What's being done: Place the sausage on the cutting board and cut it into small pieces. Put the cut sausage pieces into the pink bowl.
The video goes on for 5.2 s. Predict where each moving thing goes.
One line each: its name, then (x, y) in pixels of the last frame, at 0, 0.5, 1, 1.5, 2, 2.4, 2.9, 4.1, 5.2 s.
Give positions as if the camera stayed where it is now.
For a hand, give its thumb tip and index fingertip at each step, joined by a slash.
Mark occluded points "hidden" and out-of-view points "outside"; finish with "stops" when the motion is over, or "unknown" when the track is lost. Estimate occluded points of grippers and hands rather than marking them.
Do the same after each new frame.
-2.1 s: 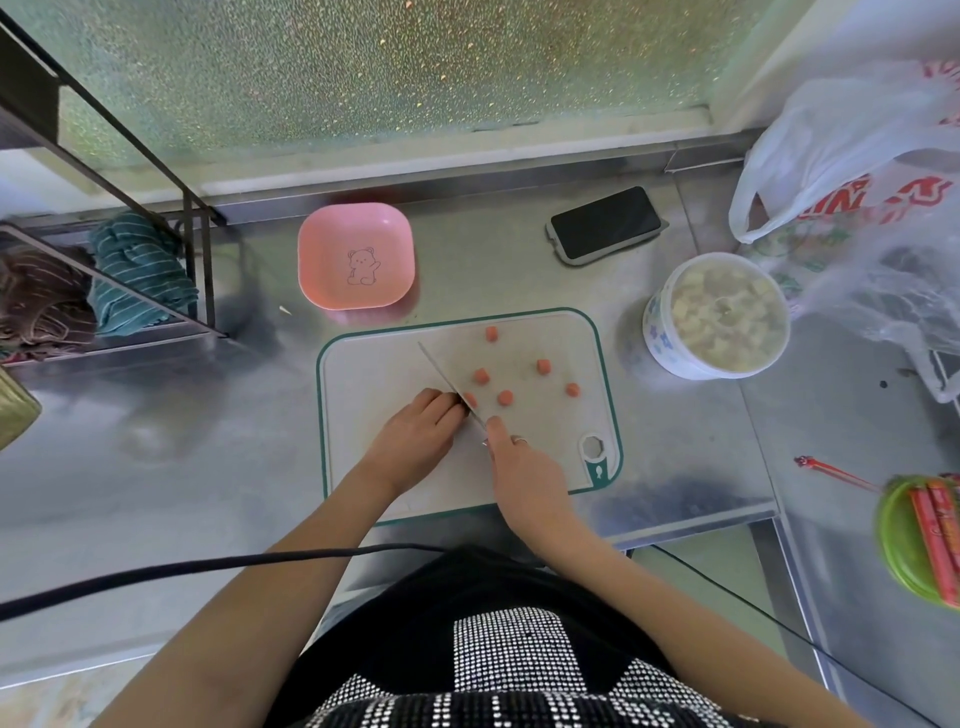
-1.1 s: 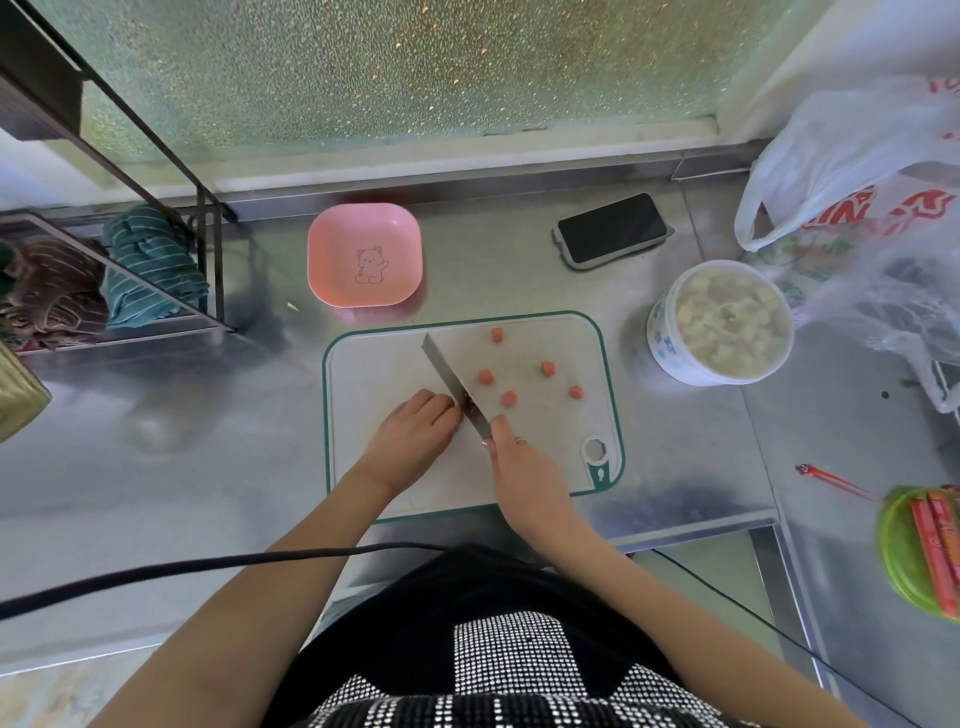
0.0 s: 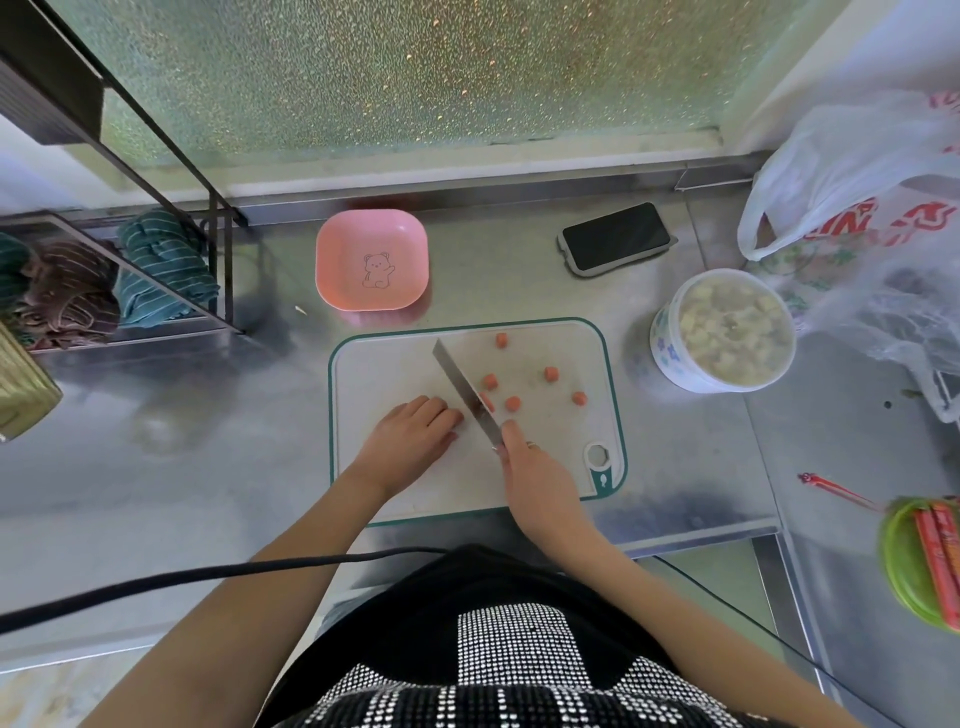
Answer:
cleaver with black handle: (477, 407) (463, 418) (459, 420) (460, 416) (453, 424) (451, 421) (494, 420) (616, 400) (535, 407)
pink sausage pieces: (513, 393) (513, 393) (513, 393) (513, 393) (513, 393) (513, 393) (513, 393) (513, 393) (496, 405)
left hand: (450, 430)/(449, 420) (442, 439)/(445, 425) (441, 442)/(448, 420) (436, 434)/(436, 423) (439, 439)/(436, 426) (439, 423)/(432, 424) (434, 367)/(440, 365) (441, 407)/(460, 374) (514, 422)/(481, 343)
right hand: (498, 441)/(503, 421) (484, 450)/(486, 426) (490, 453)/(485, 424) (483, 451)/(486, 431) (474, 455)/(478, 437) (493, 459)/(480, 426) (502, 422)/(494, 404) (621, 423)/(621, 439) (544, 428)/(552, 448)

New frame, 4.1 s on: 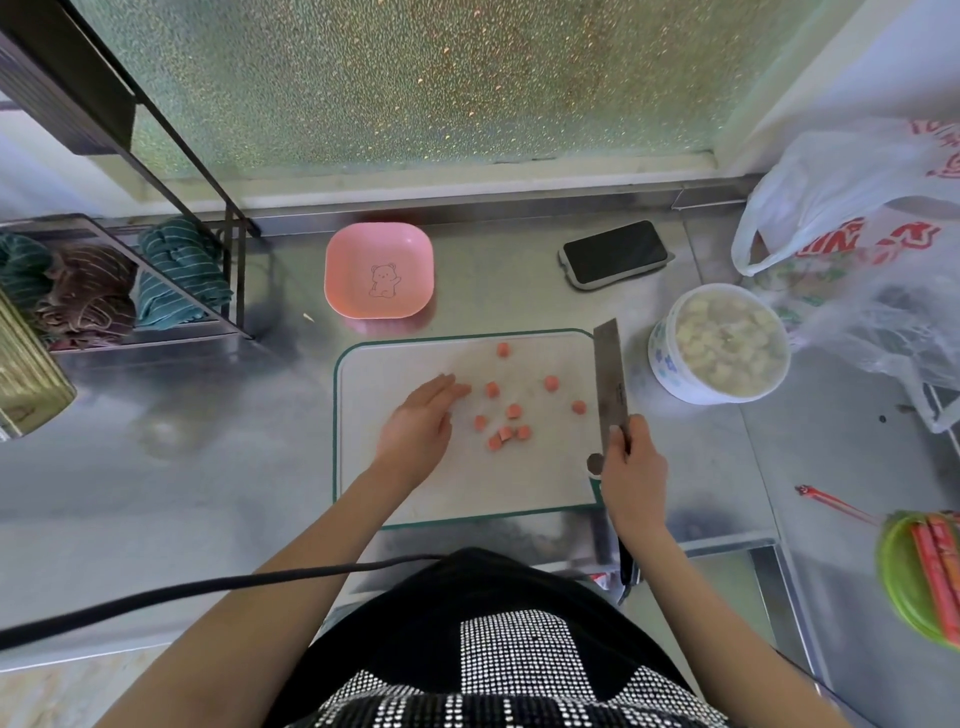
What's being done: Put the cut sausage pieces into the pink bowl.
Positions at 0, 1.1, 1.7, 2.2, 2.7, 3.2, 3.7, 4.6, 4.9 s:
cleaver with black handle: (615, 408) (536, 414) (536, 401) (535, 398) (535, 407) (529, 428) (527, 421) (444, 311) (475, 309)
pink square bowl: (379, 272) (379, 272) (379, 272) (382, 276) (402, 291) stops
pink sausage pieces: (513, 411) (497, 406) (500, 412) (492, 404) (498, 412) (506, 420) (471, 375) (408, 294) (408, 292)
left hand: (443, 413)/(462, 381) (514, 430)/(483, 351) (507, 427)/(499, 371) (444, 341)/(419, 304) (510, 423)/(488, 359) (507, 417)/(497, 387) (511, 400)/(499, 363) (402, 293)/(406, 284) (416, 321)/(422, 303)
right hand: (619, 431)/(619, 446) (544, 435)/(551, 454) (544, 420)/(551, 434) (541, 417)/(549, 434) (542, 421)/(546, 438) (526, 433)/(519, 430) (526, 423)/(514, 419) (450, 314)/(448, 325) (483, 318)/(486, 336)

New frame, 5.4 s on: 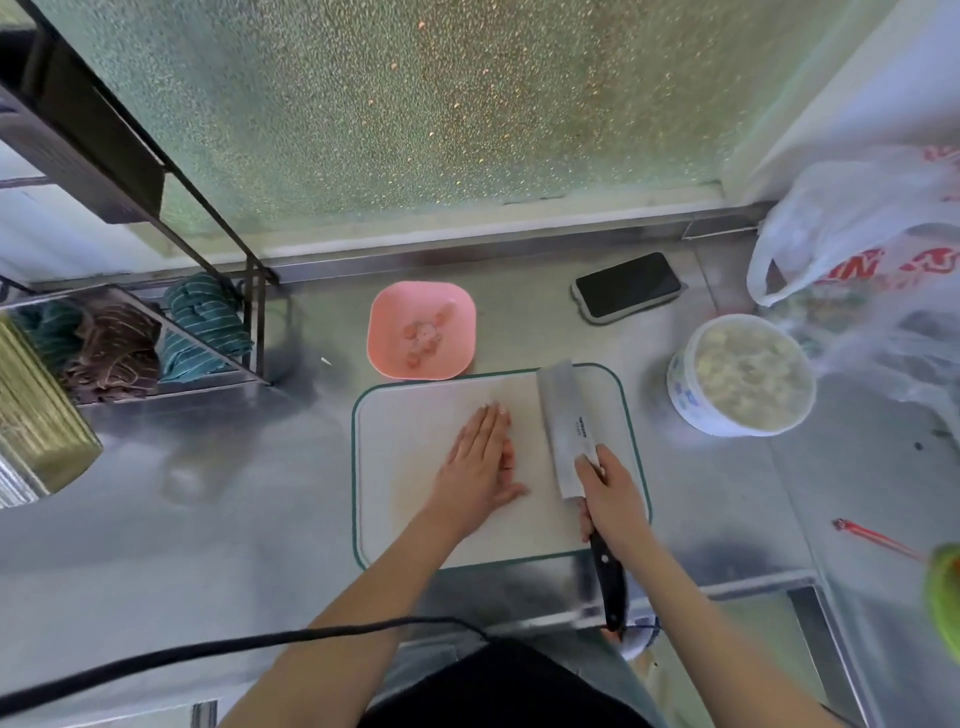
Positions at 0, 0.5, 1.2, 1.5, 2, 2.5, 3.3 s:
cleaver with black handle: (573, 453) (537, 480) (495, 388) (460, 348) (475, 339) (550, 400) (527, 425)
left hand: (526, 486)/(497, 415) (522, 444)/(505, 403) (480, 342)/(460, 303) (436, 307)/(426, 285) (407, 329)/(410, 307) (510, 462)/(494, 432) (458, 464)/(439, 407)
right hand: (578, 458)/(594, 481) (535, 491)/(529, 492) (494, 399)/(490, 411) (458, 356)/(453, 361) (482, 349)/(488, 366) (555, 408)/(555, 420) (554, 458)/(555, 438)

